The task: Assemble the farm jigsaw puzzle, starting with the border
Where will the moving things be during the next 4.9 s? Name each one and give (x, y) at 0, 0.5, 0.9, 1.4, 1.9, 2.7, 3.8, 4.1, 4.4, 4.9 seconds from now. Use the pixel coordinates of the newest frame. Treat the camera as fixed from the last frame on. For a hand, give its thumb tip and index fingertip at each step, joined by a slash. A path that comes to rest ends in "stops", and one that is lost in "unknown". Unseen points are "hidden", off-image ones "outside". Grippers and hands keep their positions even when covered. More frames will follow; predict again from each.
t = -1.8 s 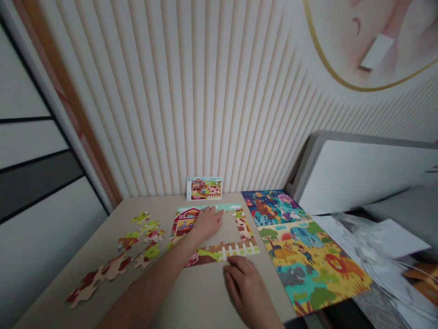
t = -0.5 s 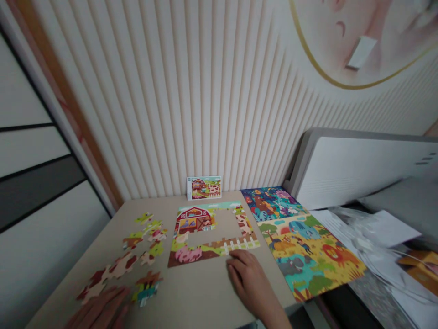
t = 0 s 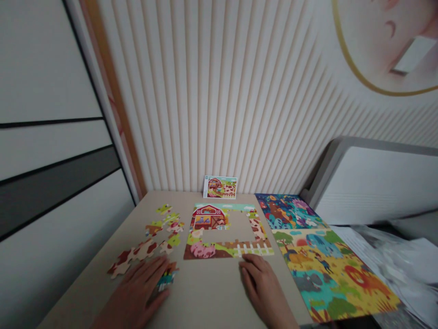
teal and brown puzzle piece: (166, 277) (168, 287) (207, 255) (221, 253) (231, 238) (223, 238) (221, 235) (225, 234) (234, 223) (236, 228)
left hand: (163, 289)/(169, 265) (165, 287)/(176, 266) (211, 243)/(212, 238) (221, 250)/(221, 235) (211, 245)/(218, 236) (215, 249)/(223, 243) (218, 249)/(221, 249) (220, 250)/(221, 253) (222, 256)/(228, 254) (224, 258)/(234, 254)
right hand: (246, 272)/(239, 268) (247, 271)/(239, 268) (246, 267)/(238, 262) (230, 252)/(229, 243) (238, 236)/(238, 236) (230, 233)/(230, 235) (230, 232)/(230, 230) (232, 231)/(233, 227) (243, 222)/(244, 219) (243, 222)/(244, 215)

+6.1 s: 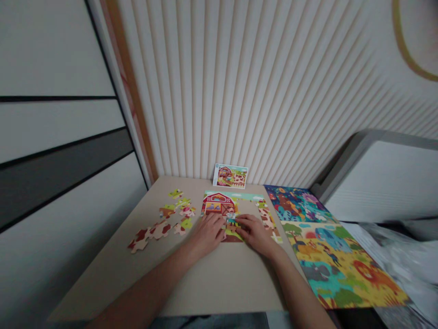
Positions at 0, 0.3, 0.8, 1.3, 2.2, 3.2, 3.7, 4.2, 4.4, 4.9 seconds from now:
cow-spotted puzzle piece: (140, 240) (140, 240) (140, 240) (140, 240) (140, 240) (140, 240) (140, 240) (140, 240) (140, 240) (152, 254)
left hand: (224, 231)/(228, 226) (225, 232)/(230, 228) (226, 233)/(233, 228) (226, 234)/(233, 228) (226, 234)/(232, 229) (230, 238)/(234, 222) (224, 235)/(225, 214) (221, 270)/(223, 242) (189, 277)/(192, 251) (152, 262)/(156, 249)
right hand: (239, 230)/(234, 221) (239, 228)/(232, 222) (239, 228)/(233, 222) (241, 226)/(233, 222) (239, 225)/(232, 218) (233, 231)/(230, 216) (253, 230)/(259, 217) (251, 244)/(254, 228) (252, 253)/(249, 243) (252, 253)/(249, 242)

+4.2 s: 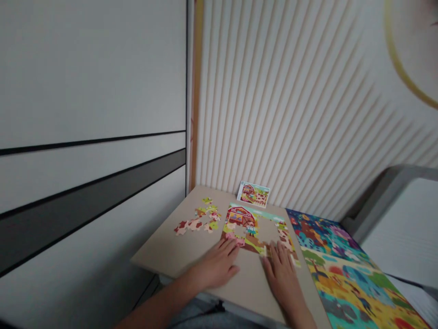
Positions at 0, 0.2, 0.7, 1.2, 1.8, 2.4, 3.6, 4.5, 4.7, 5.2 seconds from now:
green and brown puzzle piece: (201, 212) (201, 212) (201, 212) (201, 211) (200, 209) (240, 217) (233, 260) stops
pink and red puzzle piece: (216, 217) (216, 217) (216, 217) (216, 217) (216, 217) hidden (217, 215) (194, 198) (199, 210) (199, 212)
cow-spotted puzzle piece: (182, 228) (182, 228) (189, 239) stops
left hand: (239, 267)/(242, 245) (213, 265)/(217, 245) (188, 244)/(191, 237) (202, 217)/(203, 208) (202, 215)/(202, 207) (244, 214)/(244, 214) (218, 220)/(214, 215) (193, 198)/(195, 193) (195, 209)/(197, 203) (196, 243)/(201, 228)
right hand: (268, 256)/(272, 243) (267, 265)/(266, 256) (267, 264)/(266, 255) (268, 265)/(266, 255) (268, 264)/(265, 255) (255, 227)/(252, 223) (242, 238)/(237, 238) (245, 237)/(242, 241) stops

